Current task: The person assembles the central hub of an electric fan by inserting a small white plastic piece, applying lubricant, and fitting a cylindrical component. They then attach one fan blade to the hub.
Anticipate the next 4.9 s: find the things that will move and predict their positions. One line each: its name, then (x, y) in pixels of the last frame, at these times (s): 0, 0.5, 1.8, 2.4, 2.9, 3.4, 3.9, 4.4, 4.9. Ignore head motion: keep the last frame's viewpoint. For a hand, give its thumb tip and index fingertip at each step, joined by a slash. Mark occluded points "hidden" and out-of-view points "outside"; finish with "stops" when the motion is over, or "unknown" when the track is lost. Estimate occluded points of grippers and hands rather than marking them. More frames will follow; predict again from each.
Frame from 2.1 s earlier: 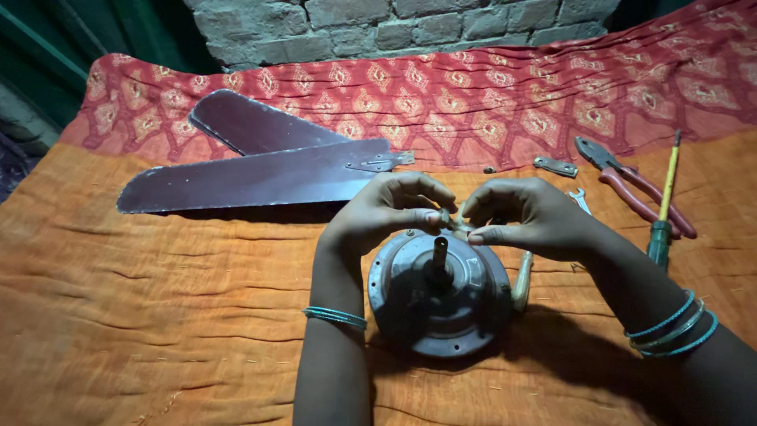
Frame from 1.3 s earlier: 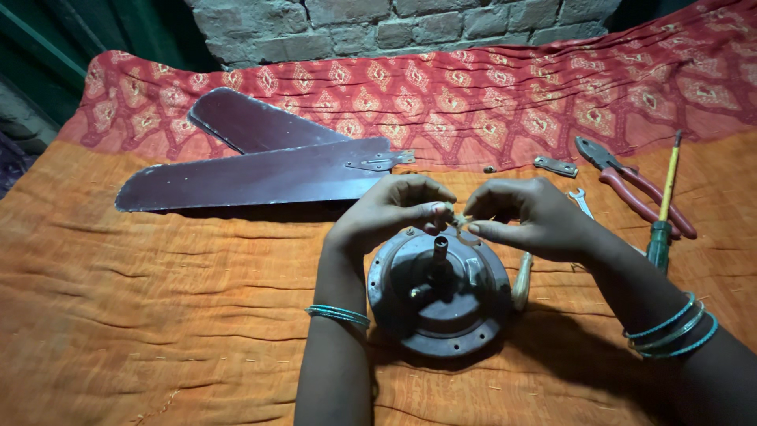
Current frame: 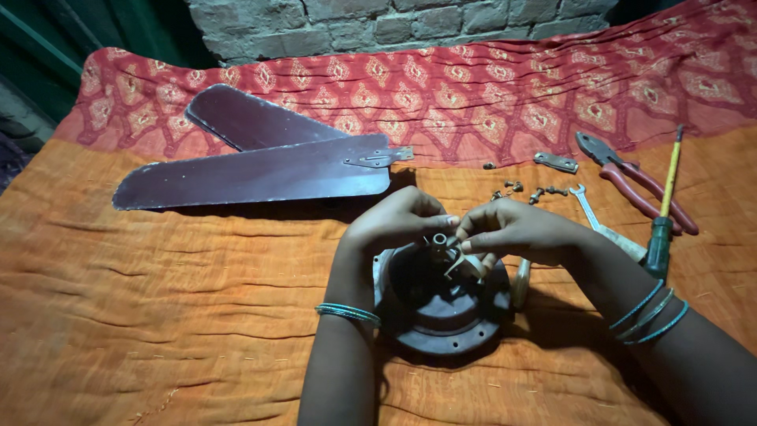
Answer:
white plastic ring bracket: (461, 258) (462, 232) (467, 210) (468, 205) (472, 209) stops
left hand: (458, 223)/(448, 237) (454, 208)/(456, 226) (462, 183)/(469, 186) (454, 179)/(461, 176) stops
right hand: (467, 247)/(460, 249) (476, 231)/(464, 231) (479, 202)/(474, 201) (486, 195)/(478, 196) (485, 200)/(480, 195) (485, 200)/(478, 198) (489, 199)/(487, 196) stops

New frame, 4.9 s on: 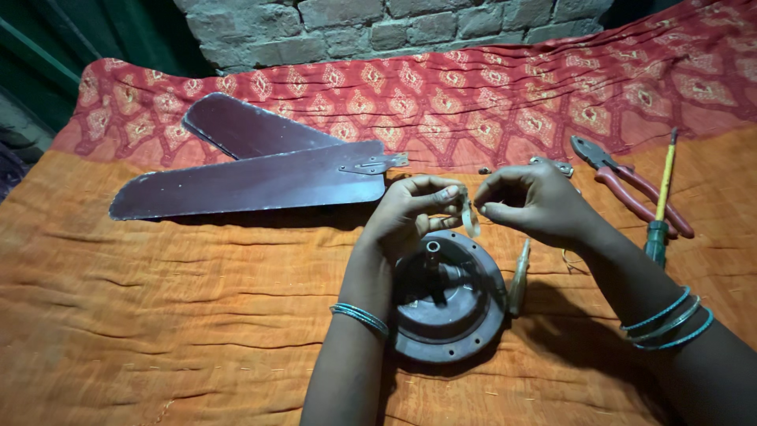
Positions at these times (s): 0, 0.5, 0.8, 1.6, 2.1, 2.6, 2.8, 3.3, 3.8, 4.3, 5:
left hand: (449, 191)/(456, 188) (449, 194)/(456, 189) (452, 195)/(459, 189) (451, 194)/(457, 189) (453, 197)/(460, 190) (452, 198)/(458, 190) (451, 197)/(458, 190) (452, 199)/(459, 190) (454, 199)/(461, 190) (456, 200)/(462, 191) (459, 203)/(463, 193)

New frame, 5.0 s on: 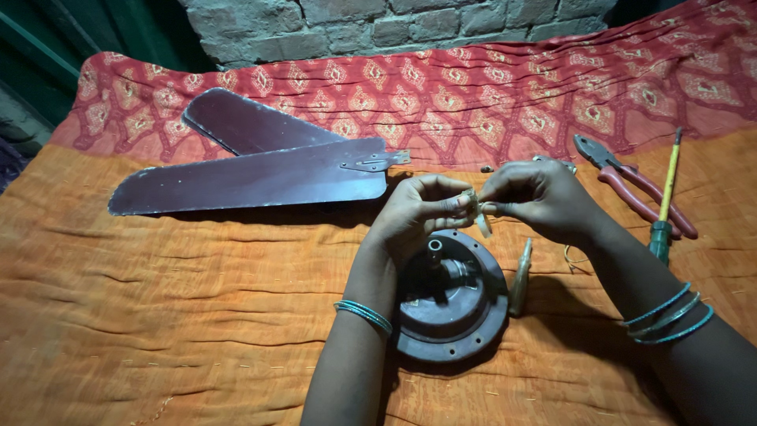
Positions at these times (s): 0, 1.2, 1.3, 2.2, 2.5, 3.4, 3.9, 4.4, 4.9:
white plastic ring bracket: (479, 215) (465, 211) (462, 209) (473, 222) (476, 240) (457, 266) (449, 261) (465, 239) (449, 266)
small dark screw: (480, 205) (478, 193) (484, 189) hidden hidden hidden hidden (501, 242) hidden
left hand: (462, 200)/(467, 190) (450, 191)/(457, 194) (444, 189)/(452, 191) (464, 200)/(470, 182) (454, 193)/(456, 194) (422, 232)/(411, 228) (413, 234)/(400, 238) (408, 238)/(397, 246) (408, 239)/(398, 244)
right hand: (488, 211)/(483, 202) (491, 206)/(485, 197) (501, 195)/(491, 185) (485, 213)/(464, 195) (482, 233)/(461, 219) (470, 264)/(465, 251) (466, 254)/(456, 243) (477, 231)/(459, 213) (456, 252)/(438, 247)

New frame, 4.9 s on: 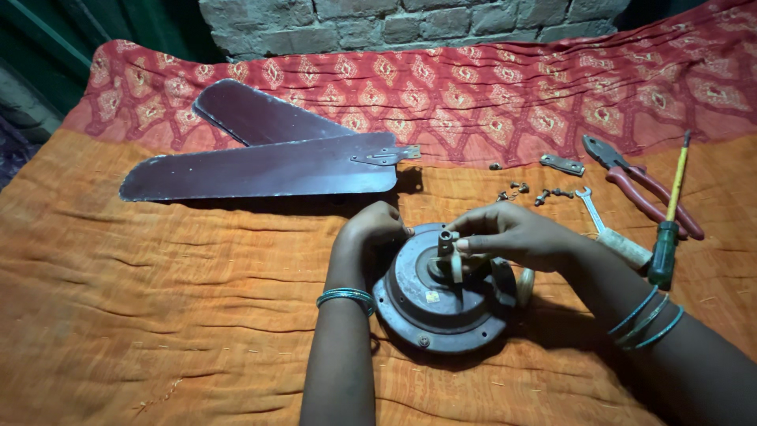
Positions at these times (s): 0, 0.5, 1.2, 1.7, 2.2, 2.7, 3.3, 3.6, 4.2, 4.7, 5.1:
white plastic ring bracket: (455, 260) (448, 264) (452, 266) (447, 266) (442, 265) (440, 267) (450, 268) (458, 266) (469, 268) (473, 264) (475, 256)
left hand: (414, 234)/(404, 239) (425, 230)/(422, 220) (436, 263)/(449, 238) (439, 280)/(454, 241) (434, 286)/(452, 243) (434, 262)/(445, 241) (440, 255)/(443, 249) (447, 257)/(436, 251) (438, 250)/(441, 241) (436, 259)/(443, 242) (435, 263)/(433, 250)
right hand: (463, 246)/(445, 242) (453, 245)/(441, 242) (463, 255)/(453, 242) (458, 259)/(457, 246) (458, 259)/(451, 248) (456, 258)/(443, 247) (458, 258)/(441, 246) (459, 250)/(440, 243) (474, 254)/(452, 244) (479, 254)/(458, 239) (483, 245)/(463, 232)

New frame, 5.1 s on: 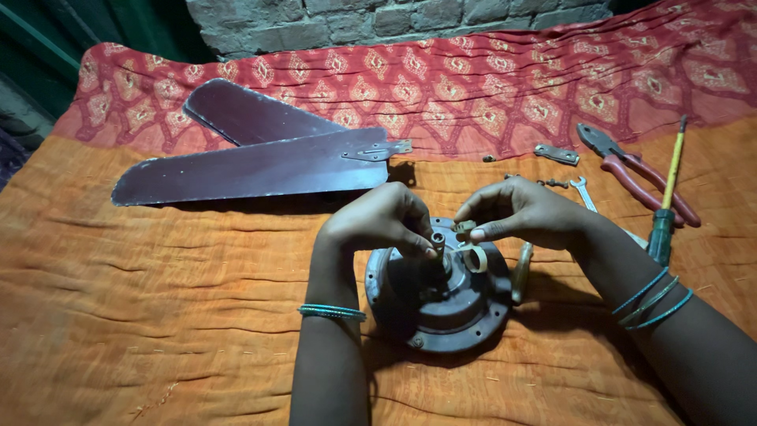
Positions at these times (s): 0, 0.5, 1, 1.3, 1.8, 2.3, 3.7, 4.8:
white plastic ring bracket: (471, 248) (473, 250) (463, 261) (451, 267) (439, 268) (438, 261) (438, 259) (432, 251)
left hand: (429, 257)/(427, 244) (430, 248)/(440, 233) (428, 254)/(444, 231) (428, 255)/(444, 234) (425, 256)/(438, 236) (429, 256)/(432, 233) (430, 280)/(454, 232) (426, 273)/(449, 228)
right hand: (478, 237)/(458, 224) (474, 238)/(454, 226) (465, 249)/(450, 239) (460, 253)/(450, 242) (457, 260)/(447, 245) (453, 251)/(446, 240) (454, 248)/(451, 234) (529, 159)/(521, 156)

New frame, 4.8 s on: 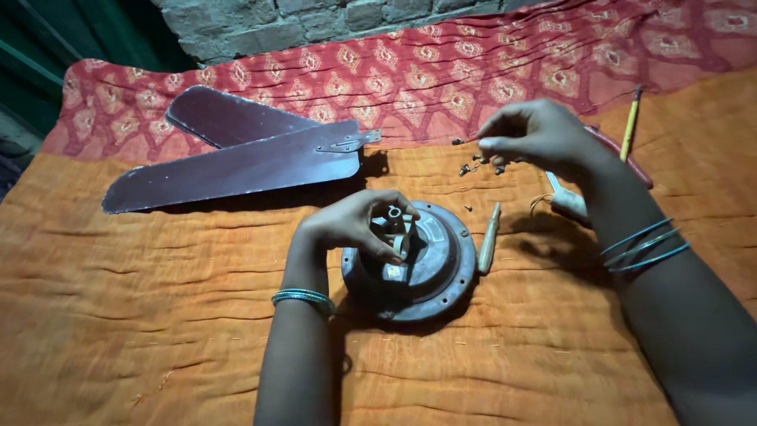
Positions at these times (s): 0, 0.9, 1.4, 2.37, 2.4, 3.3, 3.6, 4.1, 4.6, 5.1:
small dark screw: (468, 208) (470, 215) (438, 224) (413, 238) stops
right hand: (487, 146)/(481, 144) (477, 215)/(478, 208) (449, 227)/(446, 225) (426, 246)/(421, 238) (426, 246)/(421, 238) (425, 243)/(422, 239) (422, 243)/(418, 239) (420, 244)/(417, 238) (418, 245)/(419, 236) (416, 242)/(419, 233)

